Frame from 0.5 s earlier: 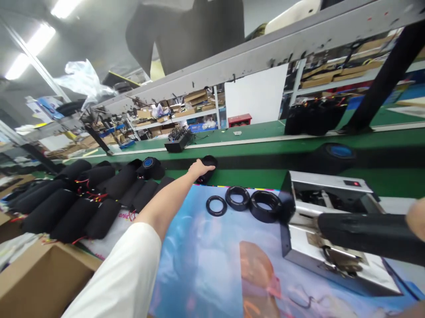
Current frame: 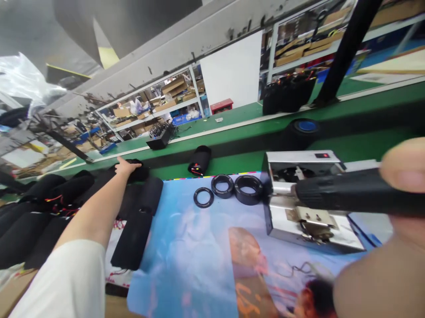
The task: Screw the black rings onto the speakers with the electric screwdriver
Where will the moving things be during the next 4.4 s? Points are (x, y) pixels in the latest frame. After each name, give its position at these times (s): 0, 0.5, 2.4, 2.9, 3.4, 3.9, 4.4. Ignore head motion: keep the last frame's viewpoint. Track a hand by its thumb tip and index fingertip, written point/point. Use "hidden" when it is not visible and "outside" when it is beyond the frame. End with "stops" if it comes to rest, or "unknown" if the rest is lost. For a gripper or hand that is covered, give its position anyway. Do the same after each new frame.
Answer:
black electric screwdriver: hidden hidden (228, 221) (246, 220) (225, 264) (238, 245) (239, 250)
black speaker with blue cone: (136, 171) (133, 175) (194, 259) (201, 254) (207, 257) (211, 253) (210, 254)
black plastic ring: (222, 185) (222, 185) (225, 220) (222, 215) (201, 255) (208, 251) (210, 252)
left hand: (145, 157)/(140, 154) (145, 172)/(121, 148) (205, 302)/(189, 230) (212, 293)/(198, 227) (220, 306)/(206, 226) (222, 302)/(200, 224) (220, 303)/(199, 226)

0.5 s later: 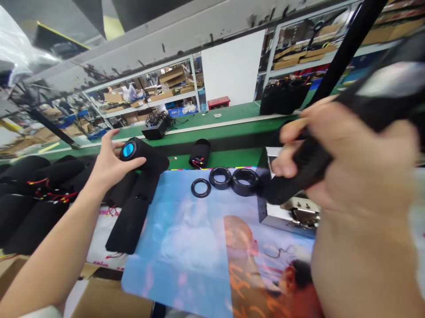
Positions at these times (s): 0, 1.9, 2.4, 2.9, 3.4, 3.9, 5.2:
black electric screwdriver: hidden (226, 208) (248, 205) (228, 243) (240, 227) (239, 232) (421, 175)
black speaker with blue cone: (141, 155) (193, 241) (200, 237) (204, 239) (207, 236) (206, 237) (270, 258)
black plastic ring: (220, 176) (224, 207) (224, 201) (205, 236) (211, 234) (212, 234) (270, 256)
left hand: (145, 158)/(119, 131) (205, 278)/(190, 215) (212, 270)/(199, 212) (220, 280)/(208, 211) (222, 276)/(202, 209) (221, 277)/(201, 211) (302, 314)/(269, 223)

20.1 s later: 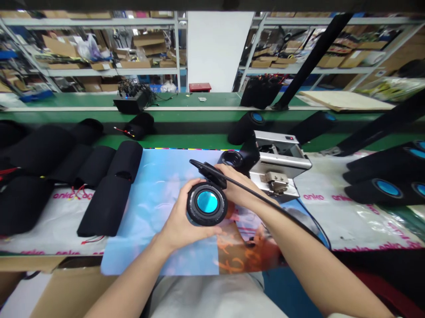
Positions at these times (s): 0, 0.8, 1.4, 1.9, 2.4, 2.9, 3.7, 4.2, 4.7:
black electric screwdriver: (216, 177) (249, 188) (249, 195) (235, 198) (285, 177) (424, 127) outside hidden hidden
black speaker with blue cone: (207, 204) (216, 200) (217, 201) (216, 205) (218, 201) (267, 207) (265, 204) stops
black plastic ring: hidden (217, 193) (217, 199) (216, 204) (216, 200) (257, 206) stops
left hand: (224, 234)/(200, 181) (241, 230)/(203, 181) (246, 235)/(205, 182) (244, 243)/(205, 183) (237, 223)/(208, 180) (273, 226)/(254, 183) stops
right hand: (213, 188)/(211, 171) (229, 216)/(227, 183) (224, 215)/(228, 185) (230, 219)/(220, 183) (255, 189)/(255, 162) outside/(359, 135) unknown

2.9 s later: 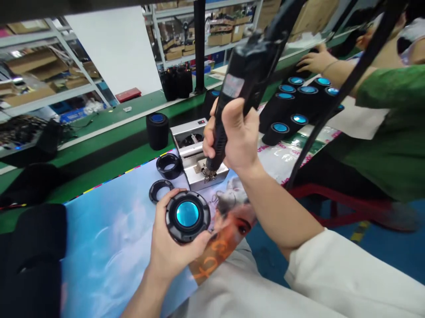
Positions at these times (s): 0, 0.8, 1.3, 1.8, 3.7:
black electric screwdriver: (234, 102) (247, 84) hidden hidden hidden
black speaker with blue cone: (187, 216) (187, 213) (188, 212) (187, 212) (186, 206)
black plastic ring: (187, 215) (187, 211) (188, 210) (187, 210) (185, 204)

